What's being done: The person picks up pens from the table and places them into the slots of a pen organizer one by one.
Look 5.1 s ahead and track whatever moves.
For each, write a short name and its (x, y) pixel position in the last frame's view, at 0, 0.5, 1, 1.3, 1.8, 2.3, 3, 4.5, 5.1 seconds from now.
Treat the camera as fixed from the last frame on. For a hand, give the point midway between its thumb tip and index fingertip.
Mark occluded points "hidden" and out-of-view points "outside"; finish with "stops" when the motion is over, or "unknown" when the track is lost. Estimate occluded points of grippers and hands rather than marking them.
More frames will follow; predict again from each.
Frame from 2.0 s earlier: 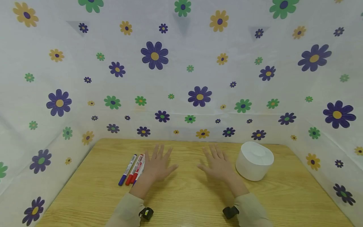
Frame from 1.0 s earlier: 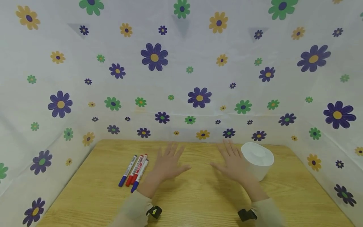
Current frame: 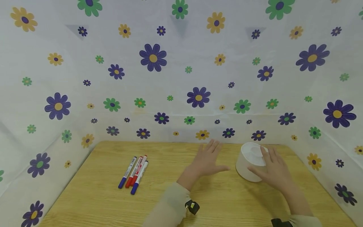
white round pen organizer: (252, 161) (252, 161) (256, 163) (256, 163) (251, 167) (244, 167) (232, 167) (202, 169) (195, 169)
left hand: (226, 153) (238, 156) (245, 157) (245, 156) (241, 159) (235, 160) (223, 160) (194, 163) (187, 163)
right hand: (254, 155) (262, 160) (261, 160) (260, 159) (257, 162) (249, 162) (239, 163) (211, 164) (204, 163)

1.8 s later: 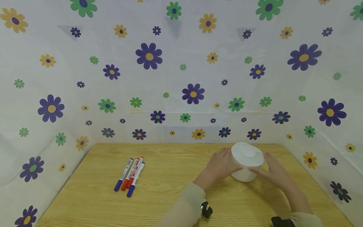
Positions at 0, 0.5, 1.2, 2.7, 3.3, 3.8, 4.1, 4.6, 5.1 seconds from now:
white round pen organizer: (246, 162) (239, 163) (228, 164) (199, 167) (192, 167) stops
left hand: (237, 155) (230, 156) (219, 158) (191, 161) (184, 161) (181, 161) (172, 159) (154, 161) (144, 164)
right hand: (251, 158) (245, 159) (235, 159) (208, 161) (201, 161) stops

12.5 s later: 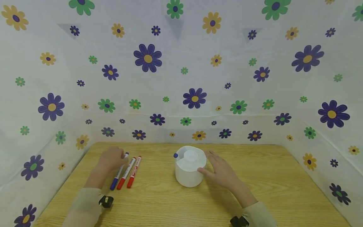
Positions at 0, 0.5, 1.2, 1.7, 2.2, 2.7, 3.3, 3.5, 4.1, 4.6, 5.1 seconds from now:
blue-capped white marker: (120, 172) (120, 168) (129, 161) (144, 156) (163, 164) (175, 166) (178, 169) (178, 168) (182, 167) stops
left hand: (128, 158) (126, 155) (132, 148) (144, 144) (160, 155) (172, 159) (175, 165) (174, 165) (177, 168) (161, 166) (143, 163)

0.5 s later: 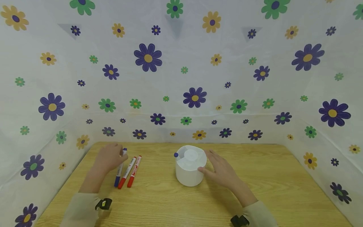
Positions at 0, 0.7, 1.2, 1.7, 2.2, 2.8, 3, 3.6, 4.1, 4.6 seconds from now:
blue-capped white marker: (121, 168) (129, 160) (144, 155) (164, 163) (176, 164) (179, 168) (178, 167) (182, 167) stops
left hand: (126, 154) (133, 148) (144, 143) (160, 154) (172, 158) (175, 164) (174, 164) (177, 167) (161, 166) (143, 162)

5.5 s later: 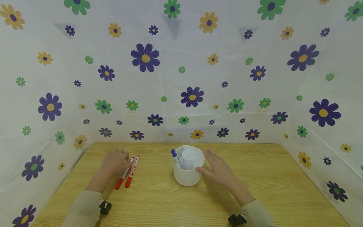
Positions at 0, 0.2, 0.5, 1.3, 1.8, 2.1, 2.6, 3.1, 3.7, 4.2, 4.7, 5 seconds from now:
red-capped white marker: (125, 173) (125, 173) (125, 173) (127, 170) (134, 166) (139, 162) (151, 155) (163, 144) (175, 135) (181, 140) (186, 143) (186, 143)
left hand: (132, 160) (132, 161) (133, 164) (134, 161) (140, 156) (144, 154) (153, 148) (163, 138) (173, 133) (179, 138) (181, 140) (176, 140)

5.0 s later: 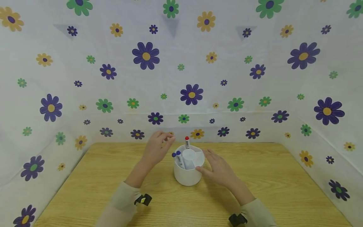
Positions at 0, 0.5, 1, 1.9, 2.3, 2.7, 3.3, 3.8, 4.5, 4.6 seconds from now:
red-capped white marker: (134, 163) (134, 163) (134, 163) (134, 163) (131, 169) (130, 166) (130, 163) (133, 158) (155, 154) (159, 152)
left hand: (175, 138) (164, 145) (152, 151) (146, 159) (145, 160) (147, 158) (153, 155) (157, 148) (166, 140) (168, 138)

